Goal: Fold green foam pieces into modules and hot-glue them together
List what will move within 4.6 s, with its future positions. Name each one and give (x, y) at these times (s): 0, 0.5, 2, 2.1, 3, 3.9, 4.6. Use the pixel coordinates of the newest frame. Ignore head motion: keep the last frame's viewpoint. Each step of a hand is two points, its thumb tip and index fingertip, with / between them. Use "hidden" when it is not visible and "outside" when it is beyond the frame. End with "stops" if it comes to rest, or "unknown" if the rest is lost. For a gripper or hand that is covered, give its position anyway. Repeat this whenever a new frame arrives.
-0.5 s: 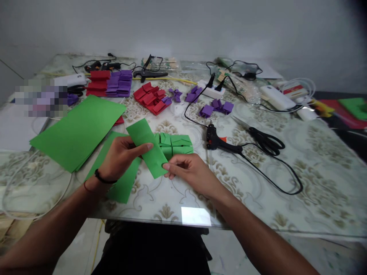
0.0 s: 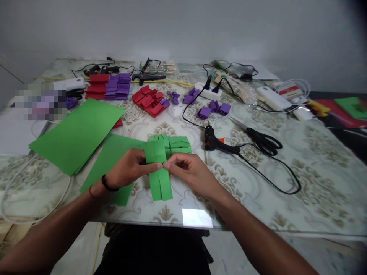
green folded sheet strip: (158, 170) (159, 173) (164, 176) (163, 176) (160, 165) (162, 169) (161, 161)
left hand: (164, 166)/(154, 174) (167, 164)/(161, 174) (166, 163)/(156, 171) (165, 162)/(155, 170) (159, 160)/(151, 166) (161, 162)/(160, 163) (156, 155)/(155, 155)
right hand: (160, 166)/(166, 171) (161, 167)/(170, 172) (160, 164)/(170, 169) (161, 164)/(168, 169) (161, 161)/(166, 168) (161, 166)/(166, 168) (170, 155)/(171, 155)

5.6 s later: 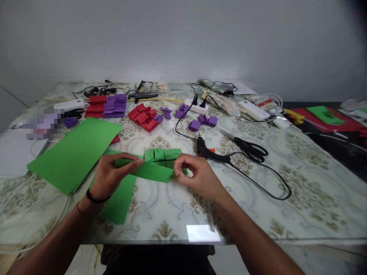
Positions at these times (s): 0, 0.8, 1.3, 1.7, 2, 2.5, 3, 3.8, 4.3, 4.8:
green folded sheet strip: (147, 170) (161, 180) (159, 176) (159, 176) (160, 181) (160, 179) (161, 175) (154, 179) (159, 167) (157, 179)
left hand: (141, 162)/(139, 162) (161, 181)/(162, 182) (152, 174)/(151, 178) (153, 175)/(154, 178) (157, 181)/(159, 182) (149, 178)/(151, 180) (152, 171)/(154, 167) (150, 174)/(148, 180) (152, 168)/(149, 168) (160, 175)/(144, 182)
right hand: (178, 175)/(178, 175) (167, 180)/(166, 184) (176, 175)/(177, 179) (170, 172)/(169, 172) (164, 179)/(164, 183) (170, 177)/(170, 182) (173, 171)/(173, 176) (177, 177)/(179, 181) (169, 169)/(171, 169) (161, 172)/(172, 178)

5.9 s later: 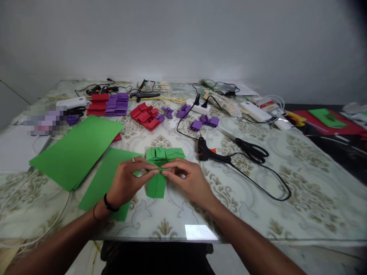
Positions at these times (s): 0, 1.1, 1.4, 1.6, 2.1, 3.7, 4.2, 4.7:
green folded sheet strip: (157, 180) (156, 186) (158, 175) (165, 167) (161, 170) (154, 179) (151, 181) (152, 182)
left hand: (158, 171)/(158, 169) (156, 167)/(145, 182) (149, 156)/(151, 170) (145, 152)/(151, 172) (160, 172)/(151, 176) (156, 170)/(155, 168) (153, 165)/(153, 170) (155, 168)/(155, 173)
right hand: (162, 171)/(160, 169) (158, 171)/(163, 175) (165, 168)/(166, 173) (175, 168)/(169, 170) (168, 163)/(167, 155) unknown

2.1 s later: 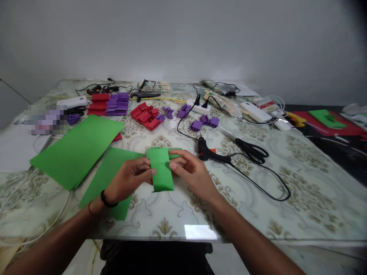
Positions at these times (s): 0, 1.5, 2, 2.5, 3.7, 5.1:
green folded sheet strip: (161, 170) (155, 179) (152, 180) (152, 182) (154, 182) (153, 186)
left hand: (160, 171)/(152, 175) (156, 169)/(155, 168) (153, 165)/(153, 169) (156, 168)/(156, 173) (156, 166)/(154, 171) (158, 174)/(138, 182)

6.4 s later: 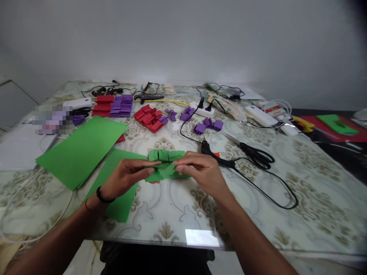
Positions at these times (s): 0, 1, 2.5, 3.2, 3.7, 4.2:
green folded sheet strip: (161, 171) (162, 172) (160, 164) (159, 164) (160, 174) (159, 183)
left hand: (157, 170)/(161, 168) (158, 181)/(161, 173) (150, 168)/(152, 168) (154, 170)/(151, 150) (150, 176)/(154, 176) (154, 185)/(154, 189)
right hand: (173, 165)/(170, 164) (173, 184)/(168, 174) (169, 171)/(175, 169) (169, 169)/(173, 168) (169, 174)/(171, 168) (165, 182)/(167, 174)

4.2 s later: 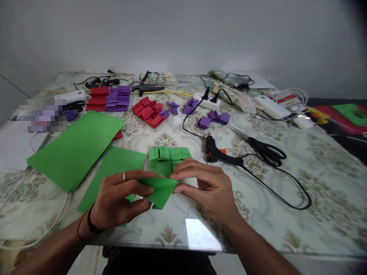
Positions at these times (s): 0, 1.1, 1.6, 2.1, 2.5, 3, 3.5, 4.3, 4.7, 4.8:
green folded sheet strip: (159, 190) (155, 197) (155, 200) (154, 200) (153, 190) (155, 177) (156, 168) (157, 175) (158, 172) (158, 172)
left hand: (154, 192)/(153, 197) (155, 197)/(164, 203) unknown
right hand: (167, 188)/(168, 180) (168, 197)/(163, 191) (165, 194)/(167, 187) (168, 196)/(166, 194) (168, 189)/(171, 191) (162, 180)/(166, 186) (164, 170)/(167, 176) (159, 173)/(165, 183) (159, 172)/(175, 186) (160, 172)/(175, 186)

